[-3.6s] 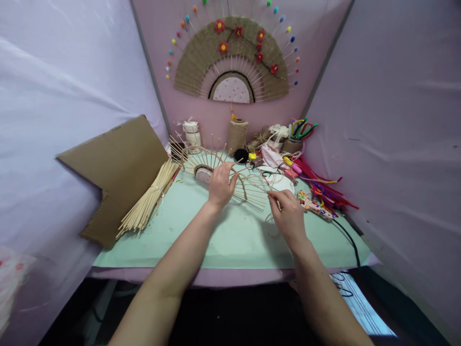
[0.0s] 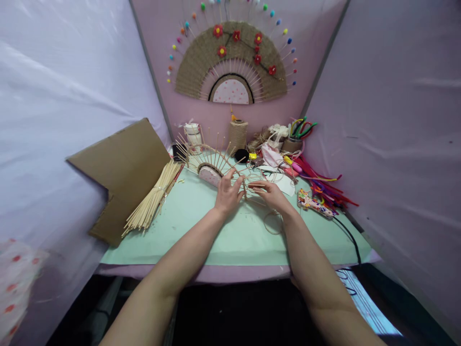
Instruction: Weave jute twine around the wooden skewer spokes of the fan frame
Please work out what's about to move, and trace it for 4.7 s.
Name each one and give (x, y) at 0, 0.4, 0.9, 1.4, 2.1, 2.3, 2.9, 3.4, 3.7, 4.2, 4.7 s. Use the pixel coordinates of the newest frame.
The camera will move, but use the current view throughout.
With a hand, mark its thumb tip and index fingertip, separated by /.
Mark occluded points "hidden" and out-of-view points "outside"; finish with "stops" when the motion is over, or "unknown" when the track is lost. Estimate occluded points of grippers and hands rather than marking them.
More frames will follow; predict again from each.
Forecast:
length of jute twine: (269, 211) (269, 211) (269, 211) (269, 211) (269, 211) (268, 211) (253, 179) (253, 179) (252, 180) (266, 214) (266, 215)
left hand: (242, 190)/(244, 177) (242, 190)/(243, 177) (241, 190)/(244, 177) (243, 191)/(236, 174) (241, 193)/(240, 182) (236, 186)/(237, 179) (231, 173)/(232, 173) (234, 177)/(230, 177) (239, 183)/(232, 177) (235, 176)/(231, 180) (231, 175)/(231, 174)
right hand: (251, 189)/(247, 186) (247, 187)/(245, 185) (244, 187)/(246, 189) (244, 188)/(246, 189) (242, 189)/(246, 191) (241, 190)/(244, 191) (238, 193)/(241, 195) (240, 194)/(241, 196) (240, 194)/(242, 196) (242, 195)/(247, 197) (240, 192)/(239, 193)

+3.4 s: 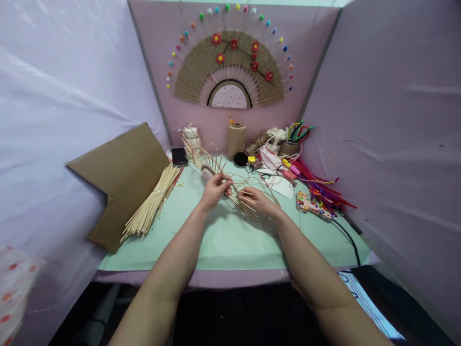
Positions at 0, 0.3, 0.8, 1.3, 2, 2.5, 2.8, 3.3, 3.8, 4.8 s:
wooden skewer fan frame: (214, 170) (214, 172) (210, 173) (209, 174) (218, 169) (225, 167) (218, 167) (213, 168) (211, 167) (206, 166)
length of jute twine: (252, 183) (251, 183) (266, 218) (266, 218) (266, 217) (265, 217) (264, 218) (266, 221) (270, 204) (249, 217)
left hand: (234, 181)/(230, 181) (238, 186)/(232, 181) (234, 180)/(231, 184) (230, 178)/(230, 177) (231, 182)/(225, 170) (247, 186)/(245, 185) (240, 186)/(239, 179) (239, 188)/(246, 180) (238, 186)/(244, 183) (236, 185)/(238, 176)
right hand: (239, 198)/(241, 199) (239, 197)/(241, 199) (241, 198)/(246, 200) (239, 195)/(238, 196) (246, 189)/(245, 187) (249, 185)/(250, 184) (245, 191)/(244, 189) (250, 201)/(243, 197) (272, 200)/(266, 187) (244, 208)/(237, 206)

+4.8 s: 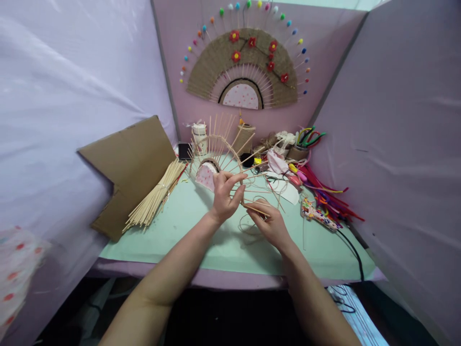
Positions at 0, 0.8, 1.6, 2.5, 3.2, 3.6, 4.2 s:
wooden skewer fan frame: (215, 163) (214, 163) (213, 162) (225, 169) (238, 158) (236, 160) (234, 160)
length of jute twine: (254, 219) (262, 207) (253, 208) (240, 233) (245, 227) stops
left hand: (244, 186)/(246, 176) (244, 190)/(244, 174) (242, 186)/(243, 170) (252, 202)/(252, 185) (212, 171)/(211, 174) (226, 180)/(228, 175) (225, 180)/(227, 175)
right hand: (249, 210)/(241, 207) (263, 215)/(263, 215) (251, 222)/(244, 221) (259, 193)/(250, 182) (268, 186)/(267, 166) (269, 194)/(260, 172) (272, 179)/(271, 184)

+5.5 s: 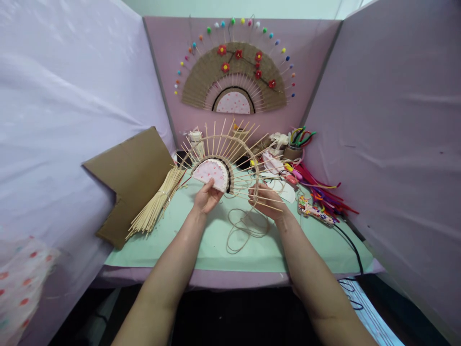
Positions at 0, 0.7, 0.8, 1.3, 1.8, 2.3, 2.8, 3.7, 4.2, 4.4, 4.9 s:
wooden skewer fan frame: (219, 161) (209, 157) (210, 157) (209, 157) (210, 159) (218, 156) (214, 155) (212, 155) (213, 156) (211, 155) (216, 158)
left hand: (212, 180)/(215, 172) (209, 177)/(209, 171) (210, 178)/(209, 172) (210, 178)/(208, 173) (218, 177)/(223, 174) (237, 178)/(246, 177) (235, 182)/(238, 178) (239, 184)/(245, 181) (229, 179)/(243, 179) stops
right hand: (252, 191)/(254, 189) (252, 193)/(253, 190) (251, 193)/(253, 192) (254, 189)/(249, 192) (255, 190)/(250, 188) (264, 189)/(259, 193) (247, 174)/(250, 160) (260, 172)/(263, 154) (263, 197)/(263, 195) (262, 194)/(260, 193) (259, 197)/(264, 189)

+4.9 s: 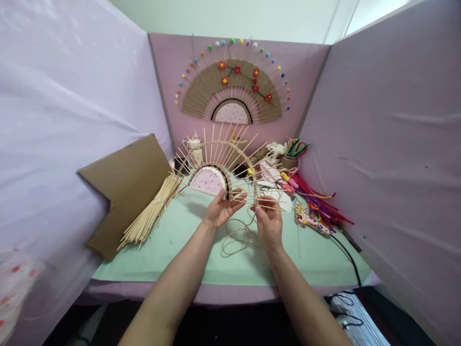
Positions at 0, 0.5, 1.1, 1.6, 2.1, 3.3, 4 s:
wooden skewer fan frame: (215, 166) (216, 167) (230, 174) (230, 172) (228, 167) (214, 185) (207, 180)
length of jute twine: (240, 235) (237, 236) (244, 235) (249, 230) (246, 229) (231, 261) (231, 261)
left hand: (225, 188)/(239, 188) (223, 189)/(238, 188) (225, 191)/(237, 186) (225, 191)/(237, 185) (230, 191)/(239, 196) (222, 194)/(233, 190) (217, 189)/(229, 185)
right hand: (257, 206)/(262, 198) (250, 208)/(257, 204) (247, 212)/(252, 203) (248, 213)/(251, 212) (253, 212)/(255, 209) (228, 229)/(226, 223) (294, 223)/(292, 223)

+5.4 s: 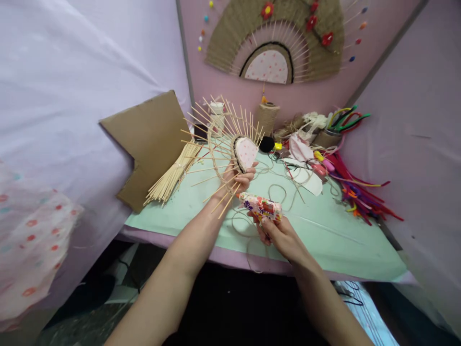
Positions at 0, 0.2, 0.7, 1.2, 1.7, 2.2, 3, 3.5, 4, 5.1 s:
wooden skewer fan frame: (230, 151) (231, 151) (232, 153) (232, 152) (232, 152) (232, 153) (229, 150) (238, 143) (243, 138) (236, 133)
length of jute twine: (251, 231) (251, 231) (251, 231) (251, 231) (251, 231) (251, 231) (251, 231) (251, 231) (247, 226) (265, 222)
floral hot glue gun: (261, 208) (259, 208) (258, 209) (257, 209) (257, 209) (257, 210) (334, 206) (339, 220) stops
left hand: (244, 165)/(255, 159) (243, 165)/(253, 158) (245, 164)/(257, 160) (242, 162)/(256, 159) (243, 164)/(257, 160) (243, 165)/(255, 161) (239, 157)/(249, 158) (240, 157)/(244, 158) (245, 159)/(244, 159) (243, 156)/(233, 157)
right hand: (260, 216)/(252, 222) (259, 217)/(249, 221) (257, 216)/(248, 221) (257, 216)/(250, 223) (256, 216)/(250, 223) (257, 216)/(250, 224) (329, 212)/(330, 209) (286, 200)/(286, 193) (258, 184)/(259, 191) (282, 194)/(280, 191)

